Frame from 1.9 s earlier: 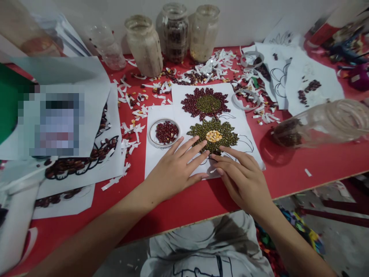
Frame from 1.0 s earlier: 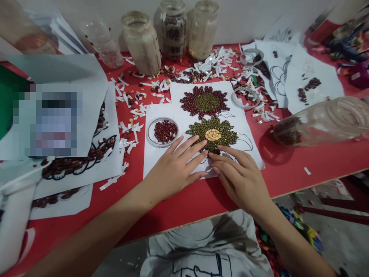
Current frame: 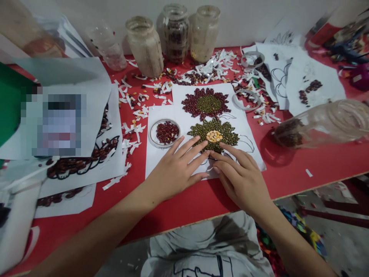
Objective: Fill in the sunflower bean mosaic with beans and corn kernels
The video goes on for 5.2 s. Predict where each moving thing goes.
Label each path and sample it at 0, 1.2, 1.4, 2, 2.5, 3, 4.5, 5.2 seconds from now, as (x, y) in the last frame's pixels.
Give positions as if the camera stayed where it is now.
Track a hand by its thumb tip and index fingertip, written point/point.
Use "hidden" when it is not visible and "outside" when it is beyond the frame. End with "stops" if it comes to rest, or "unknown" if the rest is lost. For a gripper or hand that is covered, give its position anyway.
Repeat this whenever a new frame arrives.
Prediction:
white tape strip: (211, 171) (220, 164) (223, 164) (212, 171) (211, 171) (211, 171) (204, 179) (202, 170)
left hand: (208, 175)/(209, 152) (207, 176)/(211, 156) (207, 176)/(211, 154) (209, 176)/(208, 152) (208, 175)/(209, 153) (207, 173)/(207, 152) (204, 179)/(201, 172) (202, 170)/(194, 162)
right hand: (217, 168)/(211, 168) (226, 167)/(219, 166) (228, 166)/(221, 165) (217, 170)/(212, 168) (217, 169)/(213, 169) (217, 170)/(212, 169) (214, 183)/(203, 182) (208, 176)/(200, 177)

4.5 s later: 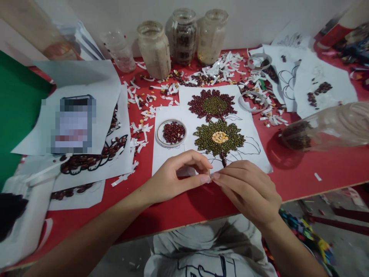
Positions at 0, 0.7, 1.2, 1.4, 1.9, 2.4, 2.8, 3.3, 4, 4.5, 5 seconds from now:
white tape strip: (211, 178) (208, 169) (210, 167) (208, 164) (204, 159) (205, 156) (203, 159) (208, 158) (230, 152) (212, 152) (202, 159)
left hand: (211, 178)/(208, 171) (209, 169)/(201, 161) (208, 167)/(203, 162) (207, 168)/(205, 162) (199, 161)/(202, 160) (190, 154)/(195, 156) (188, 157)/(197, 161) (198, 159)/(200, 160) (205, 170)/(210, 169) (186, 155)/(196, 160) (188, 161)/(196, 166)
right hand: (221, 182)/(210, 181) (215, 176)/(207, 176) (214, 176)/(210, 173) (212, 167)/(208, 166) (209, 163)/(205, 164) (219, 161)/(217, 164) (213, 163)/(212, 166) (214, 165)/(209, 159) (234, 153)/(231, 156) (218, 157)/(218, 162) (211, 164)/(207, 160)

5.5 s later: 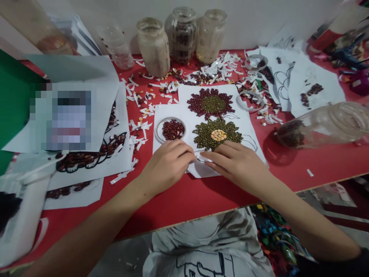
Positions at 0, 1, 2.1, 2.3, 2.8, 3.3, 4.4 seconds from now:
right hand: (208, 161)/(202, 156) (209, 160)/(207, 159) (211, 159)/(208, 160) stops

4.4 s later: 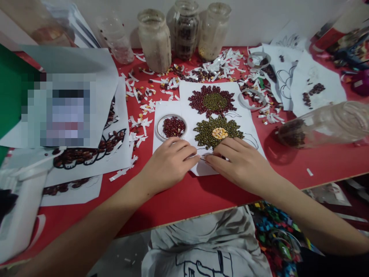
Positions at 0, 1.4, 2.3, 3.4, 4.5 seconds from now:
left hand: (196, 158)/(198, 159) (196, 160)/(200, 159) (195, 162)/(199, 162) (194, 168)/(200, 165) (194, 167)/(201, 163)

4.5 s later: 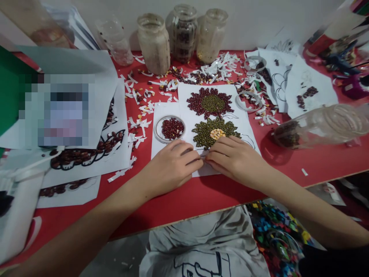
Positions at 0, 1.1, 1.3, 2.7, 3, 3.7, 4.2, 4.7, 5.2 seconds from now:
white tape strip: (202, 153) (201, 153) (202, 154) (206, 155) (205, 154) (205, 154) (205, 154) (206, 156) (211, 163)
left hand: (192, 168)/(199, 164) (194, 164)/(200, 163) (194, 165)/(201, 163) (197, 163)/(203, 163) (197, 164)/(203, 163) (199, 164)/(204, 163) (197, 166)/(203, 165) (195, 166)/(203, 165) (201, 165)/(205, 167)
right hand: (207, 159)/(209, 161) (206, 157)/(208, 160) (207, 156)/(209, 161) (208, 159)/(209, 161) (208, 158)/(208, 161) (210, 155)/(210, 160) (211, 154)/(210, 159) (215, 151)/(213, 157) (220, 163)/(215, 163)

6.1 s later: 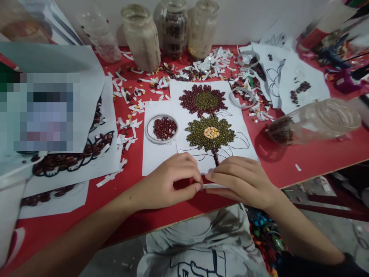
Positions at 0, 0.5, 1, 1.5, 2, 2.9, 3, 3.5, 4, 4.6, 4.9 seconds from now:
white tape strip: (213, 186) (206, 171) (204, 158) (203, 157) (203, 157) (202, 157) (206, 153) (225, 146) (211, 157) (206, 158) (206, 158)
left hand: (201, 184)/(200, 194) (197, 169)/(202, 174) (192, 163)/(193, 164) (192, 165)/(194, 164) (192, 165)/(194, 164) (192, 159)/(188, 164) (193, 159)/(189, 162) (191, 164)/(201, 168) (188, 159)/(196, 162) (192, 165)/(197, 161) (193, 165)/(201, 164)
right hand: (210, 188)/(205, 180) (218, 169)/(217, 171) (217, 156)/(219, 163) (214, 155)/(215, 162) (215, 155)/(217, 160) (214, 161)/(210, 139) (212, 161)/(209, 145) (222, 156)/(219, 159) (222, 157)/(223, 162) (216, 159)/(219, 163) (213, 159)/(217, 162)

